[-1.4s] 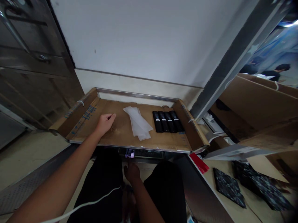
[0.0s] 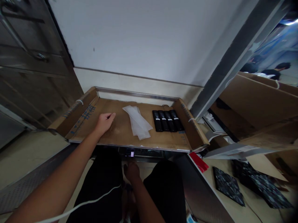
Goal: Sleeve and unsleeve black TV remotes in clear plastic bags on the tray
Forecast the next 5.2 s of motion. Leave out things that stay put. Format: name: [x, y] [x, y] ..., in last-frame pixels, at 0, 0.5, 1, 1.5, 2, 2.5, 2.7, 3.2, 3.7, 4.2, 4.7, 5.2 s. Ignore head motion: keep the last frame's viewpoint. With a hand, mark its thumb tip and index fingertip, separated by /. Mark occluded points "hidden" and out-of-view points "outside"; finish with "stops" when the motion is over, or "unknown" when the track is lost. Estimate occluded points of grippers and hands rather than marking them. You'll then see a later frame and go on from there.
clear plastic bag: [138, 119] [138, 119] [138, 119] [138, 119] [138, 119] [137, 119] [137, 119] [136, 118] [136, 117] [137, 116] [131, 120] [116, 116]
left hand: [115, 114]/[111, 121] [115, 114]/[111, 121] [115, 114]/[111, 121] [114, 114]/[111, 121] [114, 114]/[110, 121] [114, 114]/[111, 121] [114, 114]/[111, 122] [114, 114]/[111, 122] [114, 114]/[111, 122] [114, 114]/[110, 122] [114, 116]/[110, 123] [120, 133]/[119, 128]
right hand: [126, 166]/[128, 158] [127, 164]/[129, 153] [125, 166]/[126, 170] [148, 124]/[153, 121] [147, 126]/[151, 125] [144, 127]/[151, 129] [146, 127]/[151, 129] [150, 127]/[150, 127] [150, 128]/[148, 124] [151, 126]/[148, 124] [139, 129]/[135, 128] [125, 131]/[121, 129]

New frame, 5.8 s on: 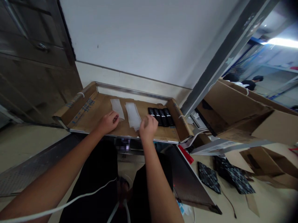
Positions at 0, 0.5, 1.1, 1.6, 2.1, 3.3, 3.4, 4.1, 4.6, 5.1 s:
clear plastic bag: [117, 109] [117, 108] [116, 109] [118, 109] [120, 110] [116, 107] [116, 107] [111, 107] [116, 107] [116, 106]
black TV remote: [151, 114] [152, 115] [151, 115] [134, 136] [130, 133] [129, 129] [129, 129] [125, 125] [117, 123] [117, 117]
right hand: [143, 121]/[144, 116] [153, 120]/[154, 119] [153, 120]/[154, 121] [144, 138]/[141, 138] [139, 134]/[137, 135] [136, 130]/[134, 132] [137, 131]/[135, 133] [131, 127]/[128, 129] [113, 130]/[116, 122] [114, 129]/[116, 118]

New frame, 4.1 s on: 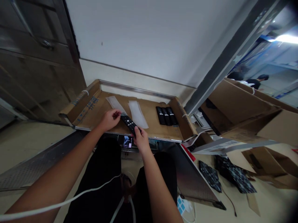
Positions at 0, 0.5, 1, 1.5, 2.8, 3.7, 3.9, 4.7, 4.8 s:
clear plastic bag: [115, 105] [120, 106] [120, 105] [118, 107] [117, 113] [101, 105] [102, 104] [98, 103] [99, 103]
black TV remote: [129, 123] [121, 121] [121, 115] [119, 110] [114, 110] [103, 101] stops
left hand: [120, 116]/[121, 114] [118, 117]/[120, 114] [117, 117]/[118, 116] [116, 119]/[118, 118] [117, 109]/[109, 107] [110, 104]/[106, 102] [107, 106]/[99, 96] [114, 103]/[112, 99] [122, 109]/[121, 107]
right hand: [135, 126]/[132, 128] [118, 128]/[120, 120] [118, 127]/[120, 117] [122, 122]/[122, 121] [130, 123]/[130, 127] [159, 121]/[157, 124] [159, 121]/[157, 124] [159, 121]/[159, 121] [158, 121]/[161, 118]

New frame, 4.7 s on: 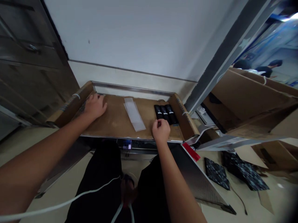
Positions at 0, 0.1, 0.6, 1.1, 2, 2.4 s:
left hand: [108, 105]/[106, 101] [116, 111]/[115, 108] [122, 118]/[122, 117] [121, 118]/[121, 117] [141, 129]/[138, 125] [133, 120]/[133, 119]
right hand: [156, 121]/[156, 121] [155, 121]/[158, 117] [159, 116]/[161, 113] [158, 121]/[160, 118] [156, 122]/[159, 125] [156, 121]/[160, 124]

